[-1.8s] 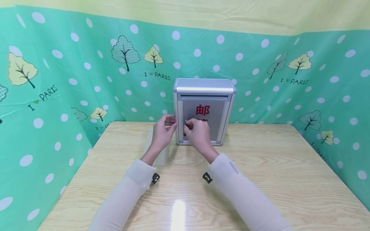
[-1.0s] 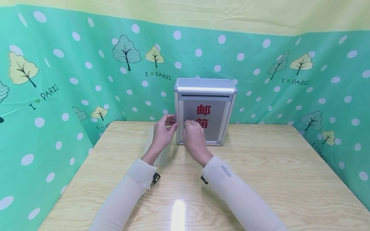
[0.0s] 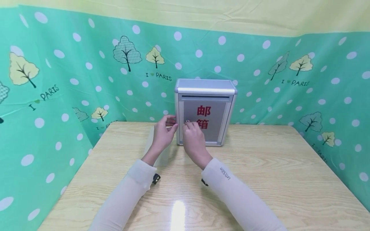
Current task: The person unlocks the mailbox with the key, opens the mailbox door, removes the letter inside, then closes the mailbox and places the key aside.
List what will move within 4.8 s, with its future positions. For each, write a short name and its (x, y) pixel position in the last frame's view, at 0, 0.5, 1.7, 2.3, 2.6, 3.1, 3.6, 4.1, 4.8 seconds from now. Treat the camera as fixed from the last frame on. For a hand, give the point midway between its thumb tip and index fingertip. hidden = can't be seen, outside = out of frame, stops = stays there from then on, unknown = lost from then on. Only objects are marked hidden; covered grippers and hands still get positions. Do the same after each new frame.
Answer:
bunch of black-headed keys: hidden hidden hidden hidden hidden hidden (189, 146) (190, 152) (189, 155)
right hand: (182, 128) (182, 128) (183, 130) (183, 131) (183, 129) (185, 132) (184, 140) (186, 147) (185, 149)

